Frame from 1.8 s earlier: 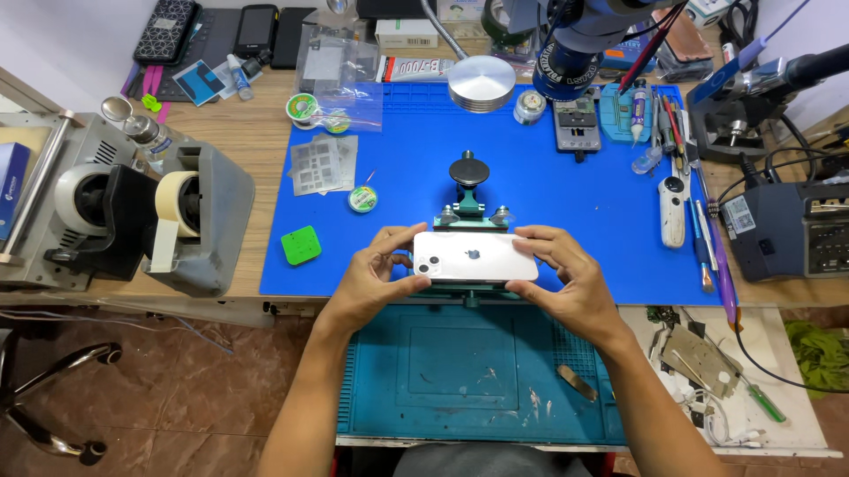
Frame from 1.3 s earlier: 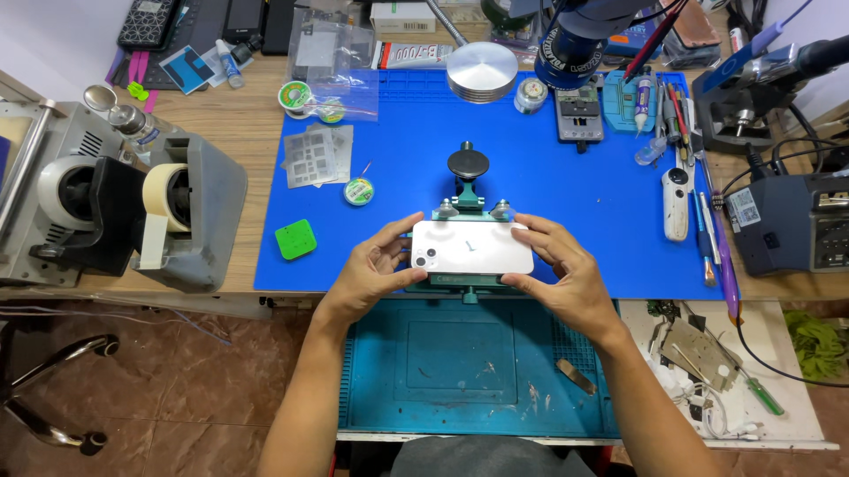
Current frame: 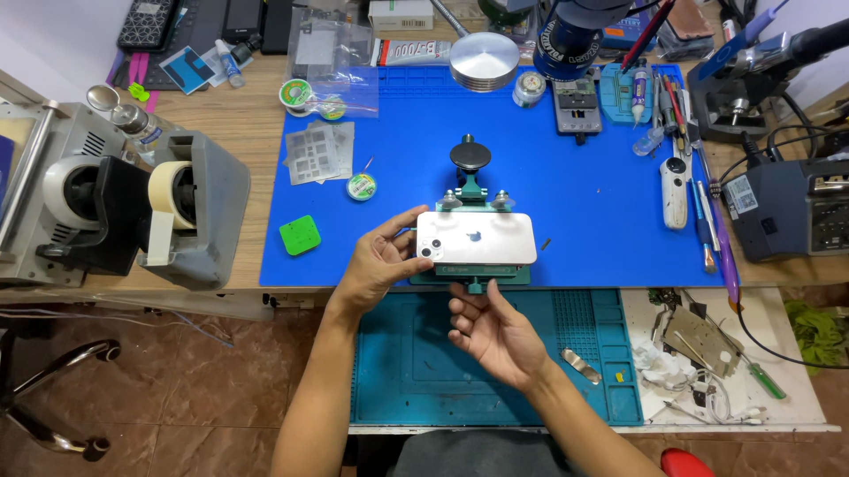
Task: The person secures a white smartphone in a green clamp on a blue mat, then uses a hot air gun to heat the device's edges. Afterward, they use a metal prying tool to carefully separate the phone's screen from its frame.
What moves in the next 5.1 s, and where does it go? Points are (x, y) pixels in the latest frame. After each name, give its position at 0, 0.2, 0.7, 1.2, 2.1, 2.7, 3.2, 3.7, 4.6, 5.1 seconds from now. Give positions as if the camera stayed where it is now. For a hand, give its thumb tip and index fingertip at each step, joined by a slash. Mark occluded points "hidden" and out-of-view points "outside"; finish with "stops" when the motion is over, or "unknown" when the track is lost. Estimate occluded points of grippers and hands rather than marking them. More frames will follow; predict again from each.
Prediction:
right hand: (488, 281)/(450, 287) (480, 287)/(462, 295) (485, 287)/(458, 292) (485, 288)/(452, 290) (488, 287)/(453, 294) (487, 283)/(458, 296) (480, 289)/(465, 301) (486, 292)/(455, 295) (486, 287)/(456, 301) (482, 290)/(467, 307)

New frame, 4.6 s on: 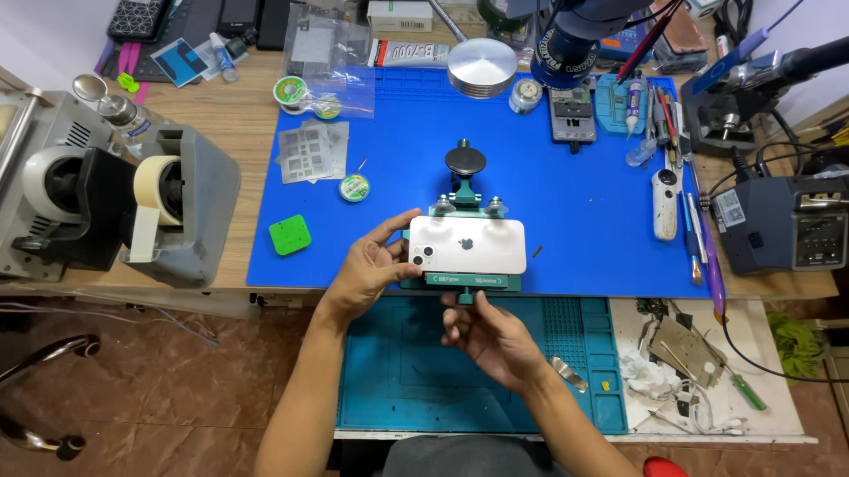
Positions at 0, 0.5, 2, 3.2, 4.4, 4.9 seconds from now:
left hand: (428, 277)/(421, 212) (429, 279)/(422, 207) (449, 298)/(414, 187) (454, 292)/(422, 187) (449, 290)/(433, 206) (439, 275)/(427, 203)
right hand: (477, 292)/(446, 305) (473, 295)/(457, 311) (501, 296)/(531, 185) (505, 109)/(478, 118) (489, 280)/(458, 301) (484, 286)/(470, 299)

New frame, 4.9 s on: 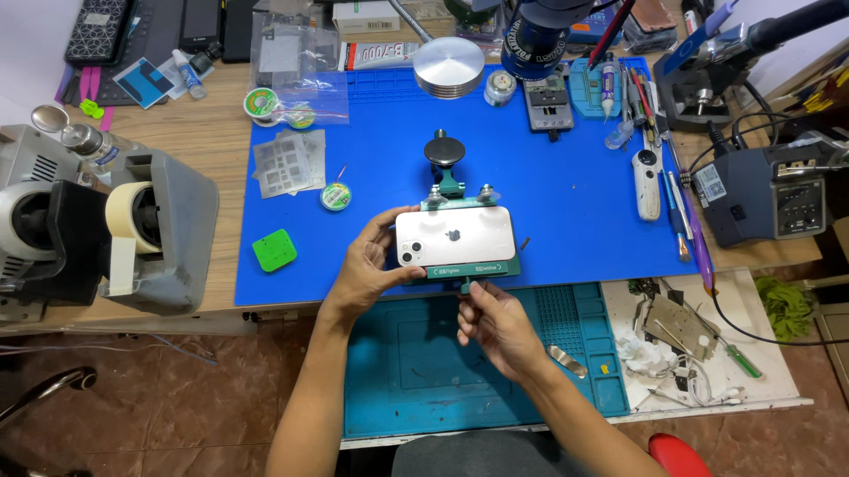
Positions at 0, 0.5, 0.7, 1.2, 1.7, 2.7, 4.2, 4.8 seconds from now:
left hand: (429, 278)/(410, 207) (431, 278)/(412, 207) (432, 277)/(412, 207) (432, 277)/(412, 208) (482, 284)/(479, 257) (484, 293)/(478, 258) (517, 288)/(477, 223) (518, 283)/(476, 219)
right hand: (475, 285)/(463, 299) (478, 281)/(450, 296) (477, 283)/(451, 295) (480, 278)/(450, 299) (481, 282)/(449, 299) (470, 284)/(458, 302) (485, 273)/(474, 290) (494, 279)/(484, 296)

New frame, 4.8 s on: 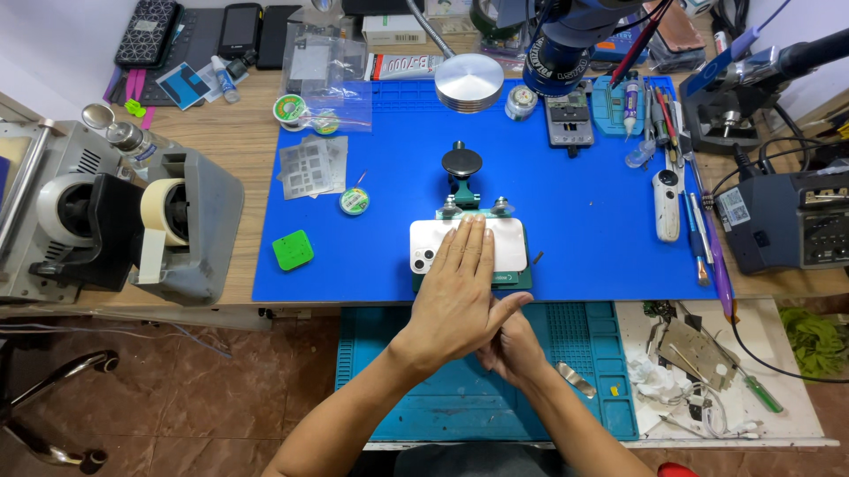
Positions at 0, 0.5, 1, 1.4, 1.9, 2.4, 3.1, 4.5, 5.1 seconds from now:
right hand: (509, 292)/(497, 309) (509, 297)/(498, 313) (506, 301)/(497, 318) (505, 302)/(496, 319) (503, 304)/(495, 322) (501, 306)/(494, 324) (474, 315)/(469, 341) (582, 362)/(576, 354) (704, 137)/(694, 129)

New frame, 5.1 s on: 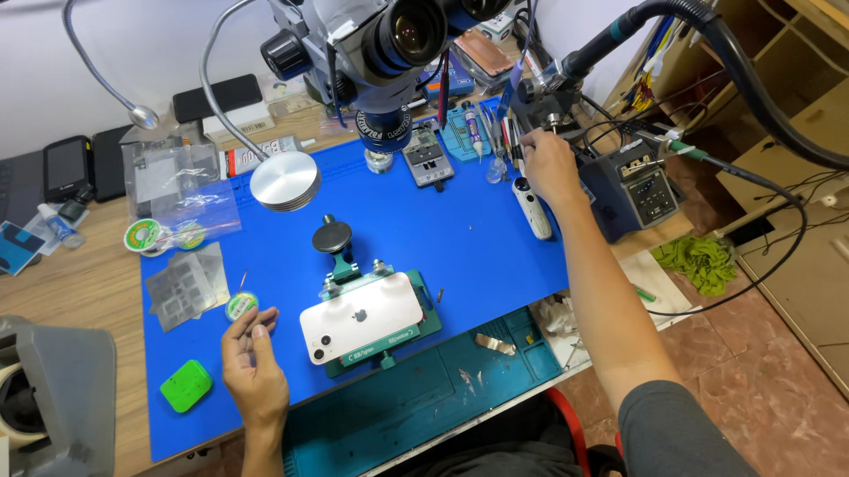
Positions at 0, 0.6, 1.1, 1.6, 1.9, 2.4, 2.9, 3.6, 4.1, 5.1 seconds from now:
double-ended metal prying tool: hidden hidden hidden hidden (533, 71) (458, 261) stops
metal craft knife: hidden hidden hidden hidden hidden hidden hidden hidden (507, 137) (502, 171)
right hand: (530, 146)/(522, 141) (510, 152)/(514, 145) (486, 133)/(506, 145) (482, 118)/(499, 127) (513, 97)/(519, 104) (468, 211)/(472, 223) (513, 166)/(525, 170) (547, 159)/(514, 153) (512, 163)/(519, 150) (521, 216)/(516, 216)

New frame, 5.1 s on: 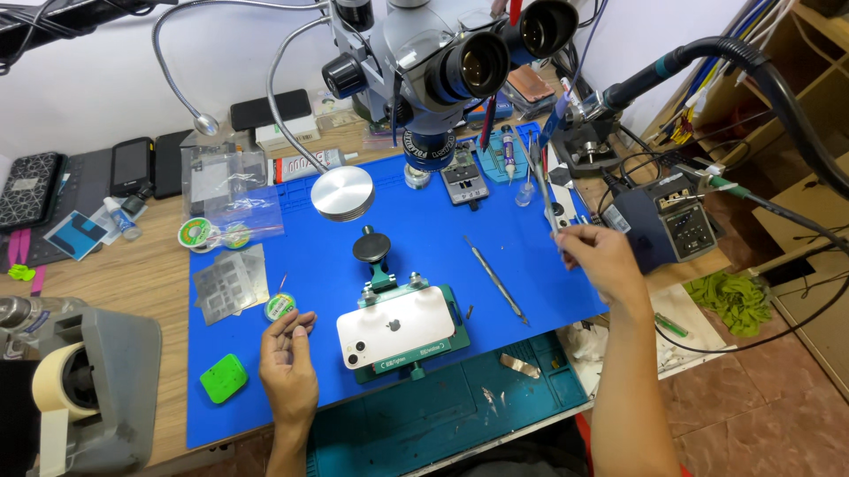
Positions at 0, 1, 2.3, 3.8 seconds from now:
metal craft knife: (544, 195) (558, 265) (490, 266) (490, 266)
left hand: (299, 330)/(297, 313) (297, 334)/(296, 318) (385, 389)/(349, 316) (386, 397)/(353, 321)
right hand: (558, 239)/(553, 239) (528, 270)/(522, 288) (473, 315)/(476, 311) (454, 368)/(454, 306)

